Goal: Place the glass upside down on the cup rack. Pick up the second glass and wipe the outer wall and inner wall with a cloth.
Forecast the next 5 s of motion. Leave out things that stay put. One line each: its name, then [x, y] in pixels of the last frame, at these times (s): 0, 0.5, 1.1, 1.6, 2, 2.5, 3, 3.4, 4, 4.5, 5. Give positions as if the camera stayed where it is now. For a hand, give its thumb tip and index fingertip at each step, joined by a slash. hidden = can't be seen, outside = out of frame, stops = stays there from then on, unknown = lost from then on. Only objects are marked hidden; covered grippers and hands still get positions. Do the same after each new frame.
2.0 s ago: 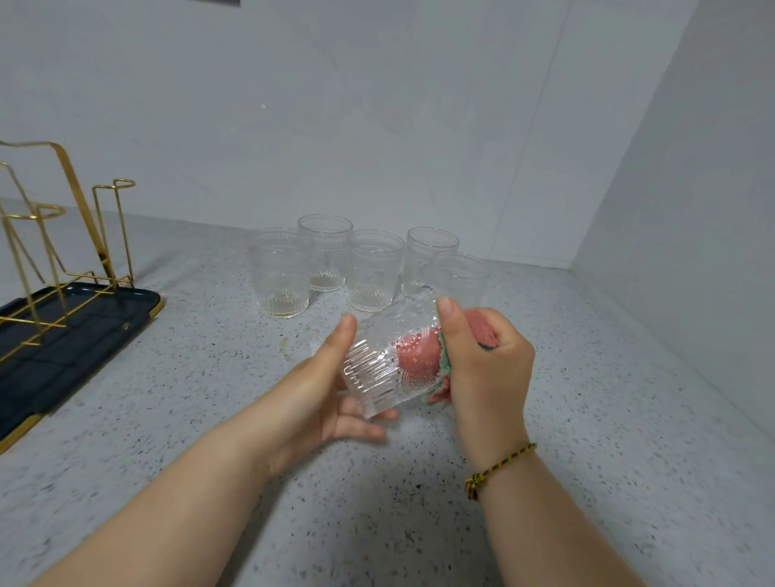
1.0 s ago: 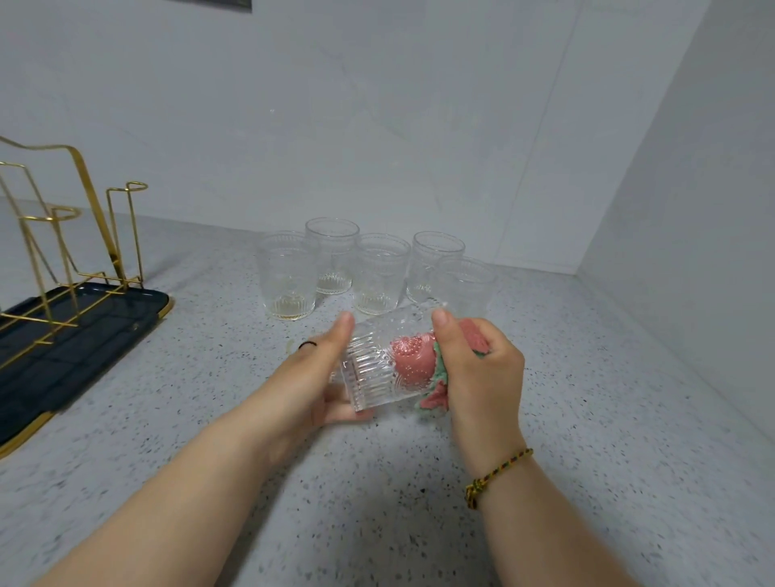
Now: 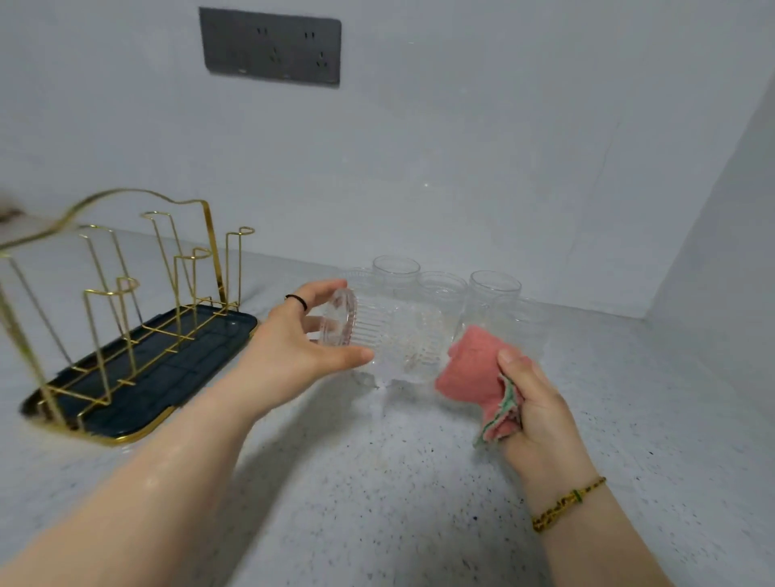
clear embossed glass: [387, 338] [246, 186] [243, 224] [245, 268] stops
clear embossed glass: [517, 329] [517, 329] [517, 329] [517, 329] [517, 329] [517, 329] [517, 329] [517, 329] [512, 338] [512, 324] [441, 330]
pink and green cloth: [480, 376] [465, 393] [461, 396] [460, 396] [464, 395] [464, 387] [461, 370] [526, 404] [583, 393] [608, 386] [483, 378]
left hand: [373, 346]/[347, 272] [246, 173]/[213, 114] [257, 211]/[242, 169] [254, 254]/[248, 216] [320, 229]/[317, 211] [462, 349]/[459, 343] [479, 309]/[480, 307] [495, 331]/[498, 339] [528, 368]/[477, 324] [521, 345]/[482, 310] [455, 345]/[449, 344]
right hand: [487, 348]/[486, 346] [468, 366]/[459, 357] [464, 368]/[454, 365] [461, 372]/[453, 371] [469, 366]/[462, 367] [479, 352]/[478, 356] [468, 349]/[485, 327] [520, 371]/[526, 373] [591, 359]/[597, 373] [625, 353]/[627, 366] [481, 370]/[476, 349]

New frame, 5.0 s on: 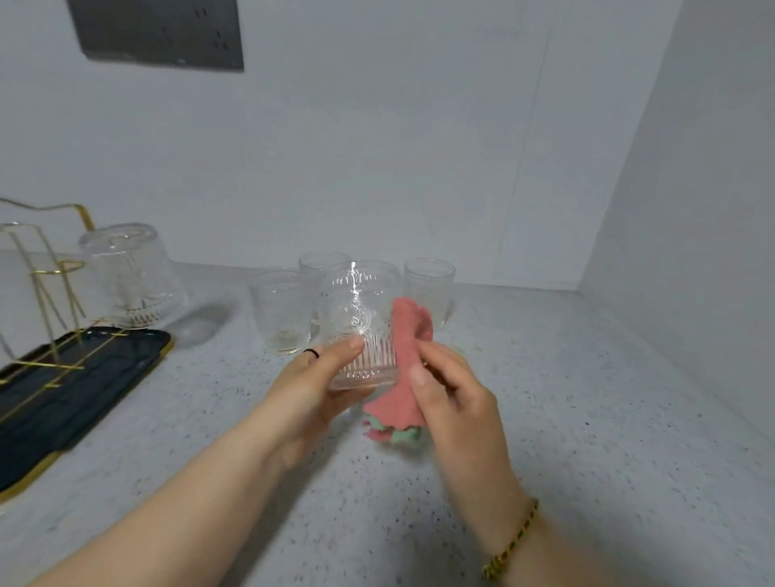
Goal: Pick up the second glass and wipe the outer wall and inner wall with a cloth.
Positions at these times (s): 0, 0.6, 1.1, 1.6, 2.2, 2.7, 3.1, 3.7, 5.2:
clear embossed glass: [361, 324] [367, 343] [352, 340] [354, 333] [372, 345] [392, 356] [373, 348] [385, 353] [384, 352]
pink and green cloth: [404, 373] [410, 360] [398, 372] [397, 378] [418, 371] [443, 359] [410, 357] [441, 346] [437, 349]
left hand: [374, 340]/[375, 339] [375, 367]/[395, 371] [356, 354]/[374, 357] [368, 350]/[371, 356] [372, 347]/[384, 362] [402, 387]/[388, 366] [385, 378]/[387, 370] [385, 386]/[405, 372] [372, 384]/[404, 380]
right hand: [401, 365]/[395, 342] [396, 370]/[413, 317] [375, 382]/[388, 323] [374, 385]/[384, 342] [406, 366]/[402, 329] [427, 348]/[421, 322] [399, 376]/[403, 320] [422, 353]/[433, 311] [419, 356]/[429, 304]

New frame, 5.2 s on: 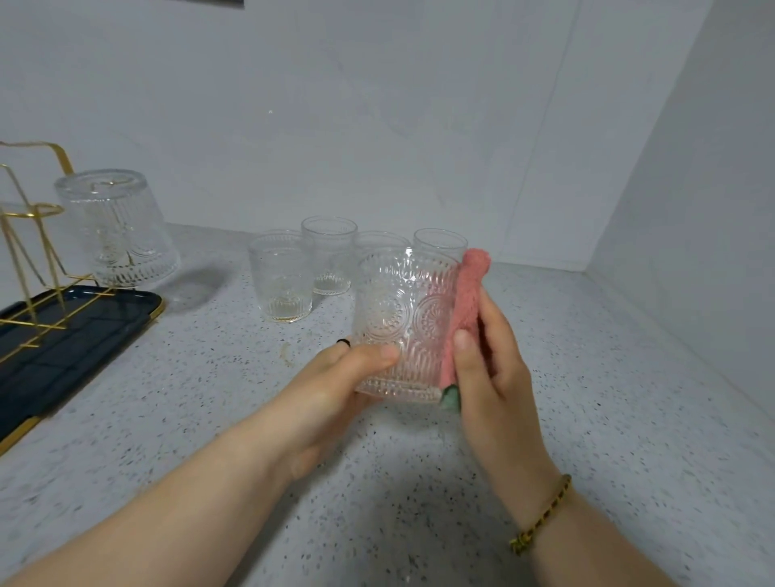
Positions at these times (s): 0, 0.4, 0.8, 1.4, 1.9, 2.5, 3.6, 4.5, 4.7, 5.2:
clear embossed glass: [404, 322] [382, 308] [393, 316] [387, 311] [387, 320] [370, 305] [367, 306] [387, 314] [391, 317] [399, 321]
pink and green cloth: [464, 321] [431, 338] [445, 336] [440, 338] [440, 339] [417, 353] [406, 342] [442, 341] [447, 334] [456, 335]
left hand: [393, 356]/[420, 353] [381, 339]/[403, 342] [406, 331]/[408, 332] [407, 331]/[411, 343] [407, 344]/[413, 347] [370, 316]/[392, 316] [383, 325]/[392, 322] [372, 309]/[404, 318] [376, 318]/[409, 330] [417, 347]/[414, 349]
right hand: [445, 327]/[456, 271] [419, 354]/[426, 289] [438, 348]/[438, 282] [427, 333]/[423, 289] [427, 346]/[424, 287] [389, 349]/[409, 290] [392, 370]/[377, 310] [418, 335]/[428, 287] [424, 340]/[437, 284] [434, 334]/[433, 287]

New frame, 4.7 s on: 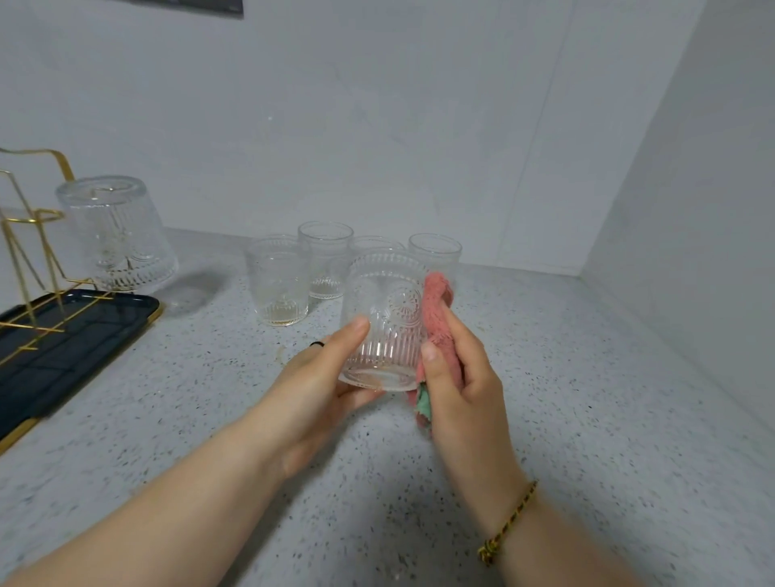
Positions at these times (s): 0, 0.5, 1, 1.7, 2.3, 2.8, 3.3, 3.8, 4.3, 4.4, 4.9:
clear embossed glass: [383, 321] [390, 324] [398, 321] [392, 330] [402, 346] [396, 376] [416, 381] [400, 386] [398, 370] [404, 369] [399, 364]
pink and green cloth: [436, 336] [446, 338] [453, 337] [440, 359] [468, 306] [404, 378] [416, 385] [397, 382] [387, 378] [402, 367] [394, 367]
left hand: [367, 322]/[400, 333] [407, 350]/[405, 352] [384, 340]/[414, 339] [395, 345]/[393, 343] [383, 325]/[396, 338] [379, 342]/[399, 365] [372, 403]/[399, 330] [376, 371]/[402, 348] [377, 358]/[402, 360] [368, 377]/[399, 355] [366, 350]/[389, 357]
right hand: [413, 343]/[427, 288] [424, 337]/[423, 291] [432, 331]/[432, 294] [438, 331]/[444, 311] [469, 314]/[461, 303] [381, 402]/[364, 413] [414, 374]/[381, 372] [380, 409]/[354, 355] [372, 425]/[353, 392] [386, 400]/[358, 361] [365, 409]/[355, 368]

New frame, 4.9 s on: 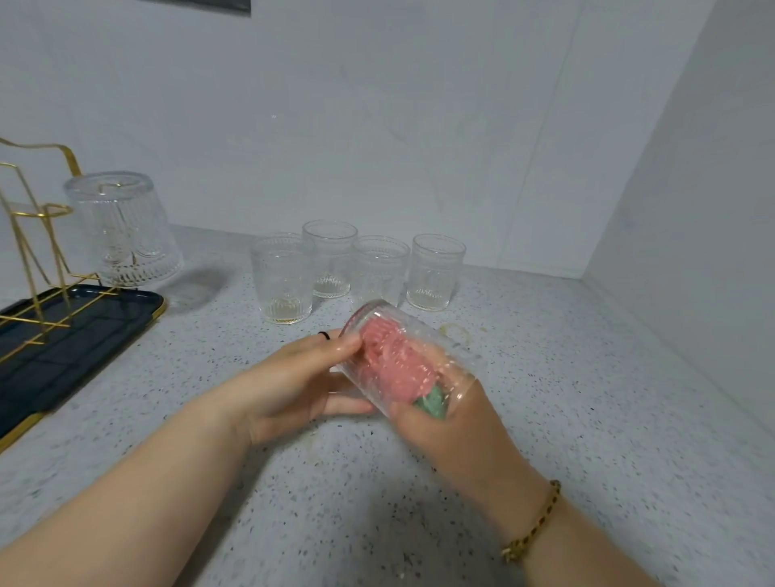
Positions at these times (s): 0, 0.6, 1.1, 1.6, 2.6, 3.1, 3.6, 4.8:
clear embossed glass: [406, 363] [403, 383] [404, 383] [407, 379] [345, 289] [376, 336] [356, 312] [354, 305]
pink and green cloth: [401, 366] [399, 386] [404, 386] [404, 383] [462, 361] [452, 344] [412, 406] [405, 427]
left hand: [375, 348]/[395, 356] [378, 371]/[396, 347] [360, 380]/[398, 328] [375, 387]/[400, 359] [342, 295]/[338, 280] [394, 394]/[398, 356] [412, 375]/[384, 320] [410, 380]/[363, 309]
right hand: [372, 407]/[363, 366] [391, 370]/[344, 349] [419, 399]/[387, 380] [408, 390]/[358, 377] [455, 337]/[450, 325] [454, 332]/[434, 307] [413, 341]/[375, 326] [402, 369]/[363, 387]

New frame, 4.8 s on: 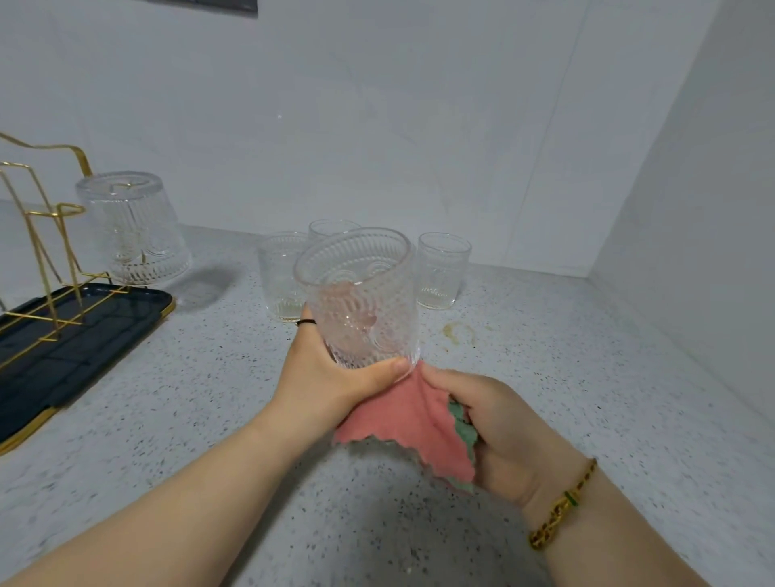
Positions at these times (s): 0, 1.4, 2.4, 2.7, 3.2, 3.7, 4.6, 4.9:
clear embossed glass: [361, 303] [406, 351] [402, 355] [394, 369] [384, 335] [397, 341] [405, 343] [397, 355]
pink and green cloth: [412, 424] [447, 382] [441, 393] [429, 413] [410, 381] [422, 388] [431, 394] [416, 397]
left hand: [417, 377]/[370, 307] [412, 419]/[399, 298] [374, 318]/[410, 349] [371, 326]/[396, 379] [368, 291]/[394, 324] [386, 324]/[384, 286] [410, 326]/[383, 286] [371, 311]/[410, 349]
right hand: [409, 366]/[370, 384] [398, 387]/[418, 381] [382, 418]/[392, 382] [413, 459]/[380, 397] [387, 390]/[395, 384] [384, 385]/[398, 367] [402, 366]/[410, 373] [375, 401]/[374, 383]

